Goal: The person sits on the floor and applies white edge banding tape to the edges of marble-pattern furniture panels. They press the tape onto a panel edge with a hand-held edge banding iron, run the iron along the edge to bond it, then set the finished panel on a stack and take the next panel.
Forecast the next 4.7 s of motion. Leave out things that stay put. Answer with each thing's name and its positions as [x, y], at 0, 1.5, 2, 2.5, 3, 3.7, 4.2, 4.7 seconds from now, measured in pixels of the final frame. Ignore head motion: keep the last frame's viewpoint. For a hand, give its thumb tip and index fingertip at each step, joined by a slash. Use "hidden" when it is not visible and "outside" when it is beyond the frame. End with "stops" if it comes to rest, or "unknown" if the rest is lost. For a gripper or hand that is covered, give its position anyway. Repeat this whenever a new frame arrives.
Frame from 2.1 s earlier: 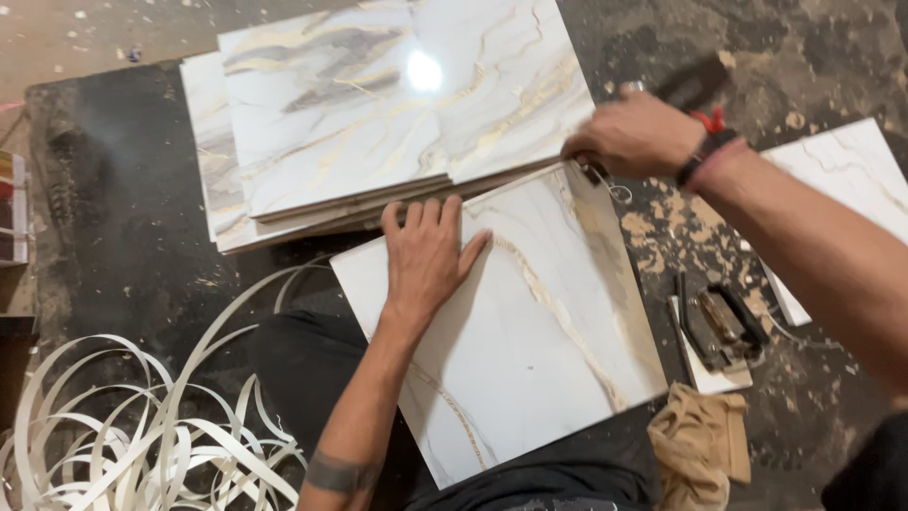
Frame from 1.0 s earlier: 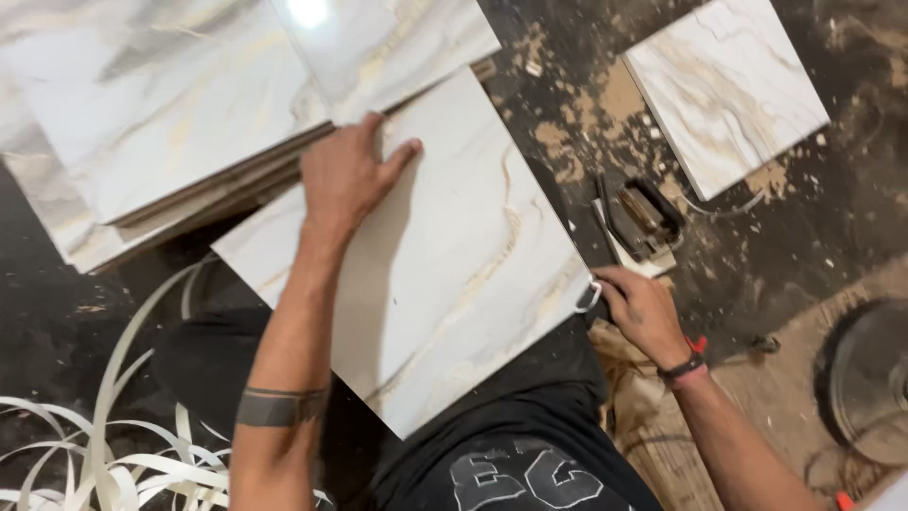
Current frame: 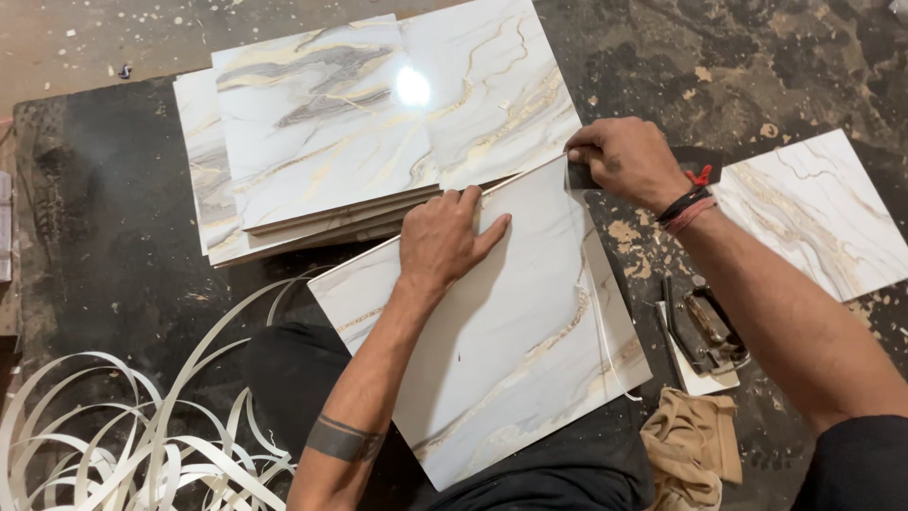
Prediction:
marble-pattern square panel: [485, 321] [455, 296] [459, 306] [478, 307] [436, 316] [755, 242] [855, 253] [774, 228]
flat slotted steel blade: [638, 168] [650, 338] [706, 367] [591, 51] [665, 318] [785, 335] [859, 345] hidden
thin white tape trimmings: [602, 334] [524, 394] [522, 424] [575, 345] stops
left hand: [507, 220]/[471, 207] [478, 191]/[444, 162] [506, 210]/[466, 183] [524, 217]/[473, 200] [434, 230]/[406, 193] [384, 298]/[394, 280] [396, 316]/[403, 295] [406, 340]/[408, 324]
right hand: [576, 150]/[571, 146] [643, 319]/[639, 313] [642, 336]/[640, 330] [590, 22]/[578, 26] [578, 315]/[580, 278] [834, 352]/[839, 331] [870, 303]/[873, 294] [856, 298]/[860, 311]

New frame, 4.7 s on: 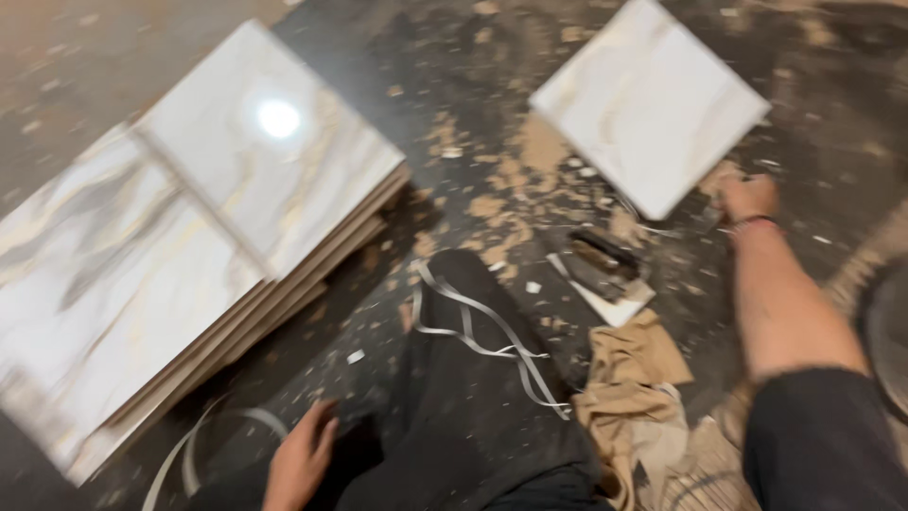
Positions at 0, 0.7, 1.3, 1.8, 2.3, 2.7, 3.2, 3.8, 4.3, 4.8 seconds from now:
marble-pattern square panel: [113, 284] [113, 284] [113, 284] [113, 284] [113, 284] [126, 271] [168, 280] [321, 312] [327, 281] [308, 303]
long white edge banding tape: [191, 433] [191, 433] [212, 438] [225, 396] [229, 399] [244, 389] [187, 407] [135, 449] [179, 420] [201, 397]
thin white tape trimmings: [490, 338] [484, 288] [479, 241] [435, 291] hidden hidden hidden hidden hidden hidden
left hand: [335, 417]/[333, 397] [335, 408]/[328, 394] [240, 386]/[245, 379] [183, 435]/[182, 419] [202, 429]/[186, 445] [213, 431]/[193, 429] [139, 453]/[120, 458] [98, 491]/[84, 496] [251, 331]/[227, 316] [263, 318]/[243, 310]
right hand: [708, 159]/[718, 168] [534, 269]/[529, 229] [511, 360]/[498, 285] [501, 345]/[464, 306] [296, 173]/[225, 111] [316, 328]/[241, 283] [295, 302]/[235, 300] [436, 212]/[403, 213] [388, 214]/[362, 194] [317, 262]/[305, 246]

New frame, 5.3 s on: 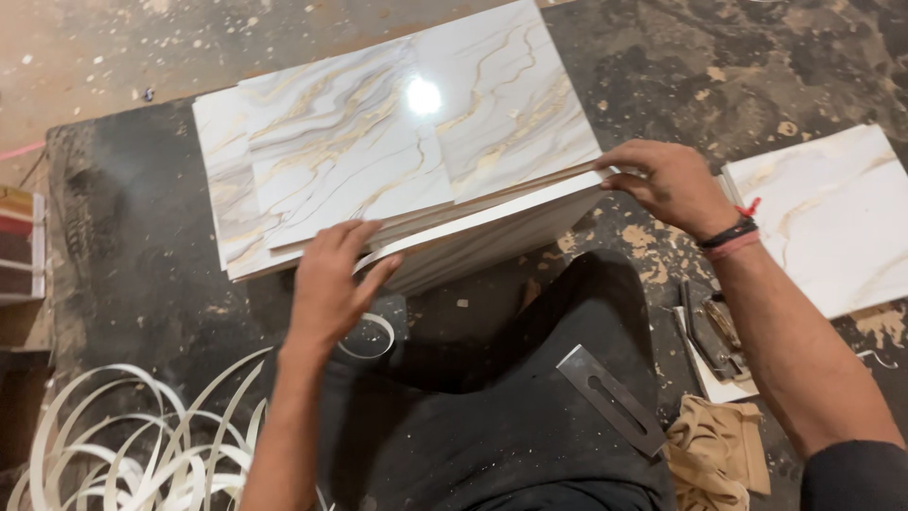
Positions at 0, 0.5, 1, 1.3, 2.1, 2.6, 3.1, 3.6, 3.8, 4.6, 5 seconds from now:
marble-pattern square panel: [482, 236] [548, 218] [463, 250] [459, 250] [451, 255] [462, 249] [495, 235] [439, 260] [438, 258] [455, 252] [469, 244]
metal iron with black handle: [712, 335] [712, 335] [726, 334] [723, 329] [638, 174] [505, 202] [659, 153] [452, 218] [405, 231] [596, 160] [589, 160]
long white edge banding tape: [411, 241] [414, 240] [421, 247] [416, 246] [408, 249] [333, 294] [334, 287] [375, 250] [361, 255] [434, 129] [365, 254]
left hand: [398, 259]/[379, 226] [559, 202]/[558, 197] [562, 204]/[561, 200] [563, 201]/[558, 198] [562, 202]/[558, 194] [430, 246]/[426, 240] [431, 243]/[428, 240] [387, 254]/[380, 248] [361, 263]/[354, 253] [444, 170]/[434, 167] [360, 264]/[358, 253]
right hand: [604, 183]/[600, 162] [636, 186]/[648, 139] [711, 295]/[731, 295] [705, 280]/[709, 279] [618, 92]/[637, 105] [490, 137]/[505, 142] [672, 85]/[677, 83] [444, 155]/[462, 149] [391, 175]/[410, 166] [604, 95]/[609, 88] [602, 95]/[608, 89]

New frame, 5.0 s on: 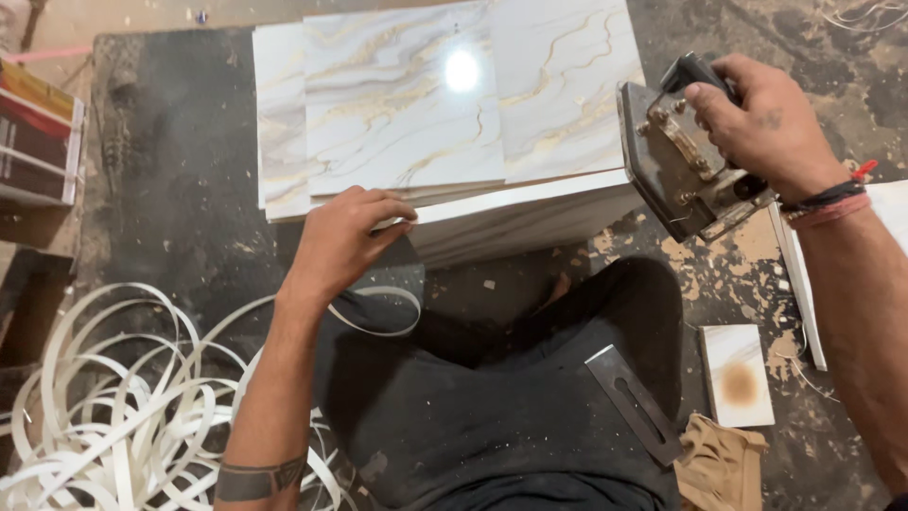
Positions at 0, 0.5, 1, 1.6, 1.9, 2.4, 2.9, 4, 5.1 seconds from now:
marble-pattern square panel: [525, 224] [499, 230] [498, 230] [529, 222] [529, 222] [514, 222] [534, 220] [527, 221] [516, 222]
metal iron with black handle: [687, 156] [550, 178] [540, 181] [683, 165] [684, 165] [619, 171] [441, 198] [419, 201] [583, 179]
long white edge banding tape: [418, 216] [414, 216] [415, 214] [506, 127] [435, 181] [406, 209] [395, 209] [347, 247] [402, 210]
left hand: [412, 225]/[411, 214] [411, 226]/[409, 211] [406, 225]/[405, 211] [528, 132]/[525, 123] [436, 179]/[431, 170] [406, 221]/[405, 208] [414, 212]/[409, 192] [415, 214]/[412, 200] [402, 225]/[397, 208]
right hand: [693, 93]/[697, 89] [544, 121]/[558, 107] [529, 135]/[542, 121] [689, 109]/[710, 96] [686, 107]/[708, 92] [628, 112]/[646, 98] [435, 133]/[459, 121] [430, 132]/[454, 120] [586, 118]/[606, 103]

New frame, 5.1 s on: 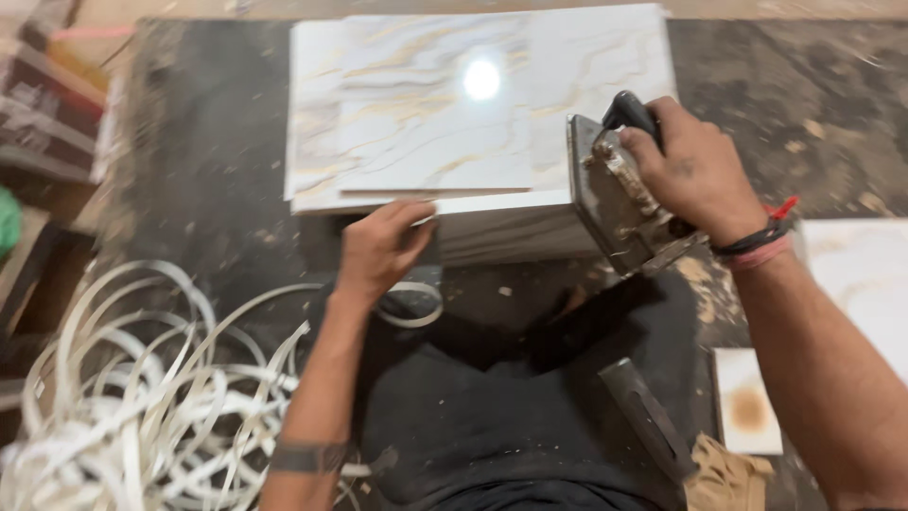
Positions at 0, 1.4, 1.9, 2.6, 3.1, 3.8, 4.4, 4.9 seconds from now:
marble-pattern square panel: [546, 230] [560, 227] [556, 229] [568, 227] [560, 231] [568, 231] stops
metal iron with black handle: [624, 192] hidden [758, 384] stops
long white edge banding tape: [433, 210] [410, 214] [427, 217] [377, 261] [382, 246] [443, 218] stops
left hand: [431, 224]/[428, 208] [412, 225]/[406, 213] [421, 226]/[418, 215] [435, 229]/[440, 229] [444, 227]/[443, 207] [442, 222]/[441, 202] [435, 227]/[434, 209] [441, 230]/[439, 210]
right hand: [623, 132]/[643, 120] [683, 216]/[701, 176] [696, 170]/[690, 167] [361, 216]/[369, 173] [682, 134]/[653, 159] [541, 199]/[536, 145] [740, 186]/[720, 191] [736, 202]/[742, 208]

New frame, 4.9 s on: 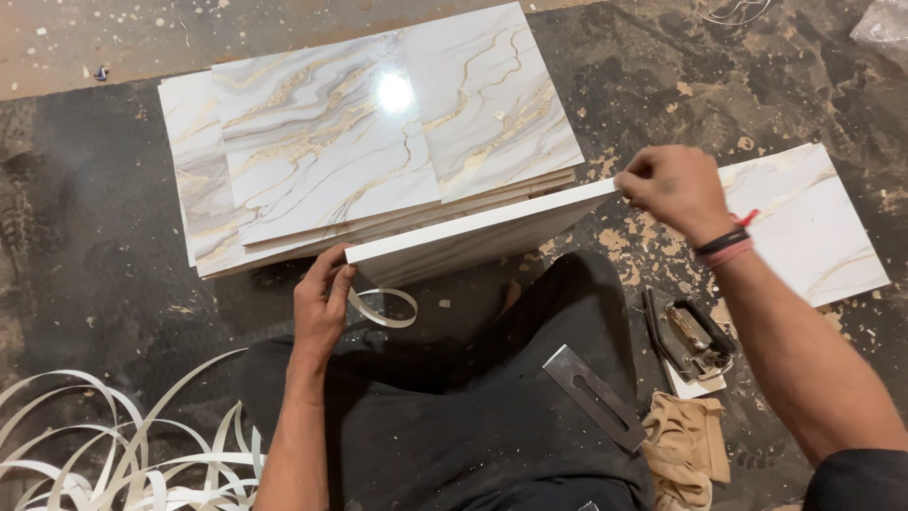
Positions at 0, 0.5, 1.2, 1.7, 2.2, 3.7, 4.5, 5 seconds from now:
marble-pattern square panel: [482, 238] [482, 237] [471, 241] [490, 241] [483, 241] [482, 236] [519, 221] [515, 219]
metal iron with black handle: [690, 338] [690, 338] [690, 338] [690, 338] [690, 338] [690, 338] [690, 338] [688, 302]
long white edge banding tape: [352, 255] [353, 256] [357, 256] [388, 320] [364, 258] [387, 251] [398, 237] [400, 234]
left hand: [354, 266]/[349, 246] [355, 264]/[350, 245] [357, 265]/[354, 244] [360, 270]/[360, 261] [365, 263]/[358, 241] [376, 262]/[372, 241] [508, 207]/[506, 201] [509, 204]/[504, 201]
right hand: [620, 177]/[627, 180] [625, 175]/[626, 182] [563, 153]/[557, 153] [272, 264]/[281, 233] [576, 130]/[555, 159] [578, 194]/[577, 175] [654, 248]/[683, 236] [683, 239]/[689, 263]

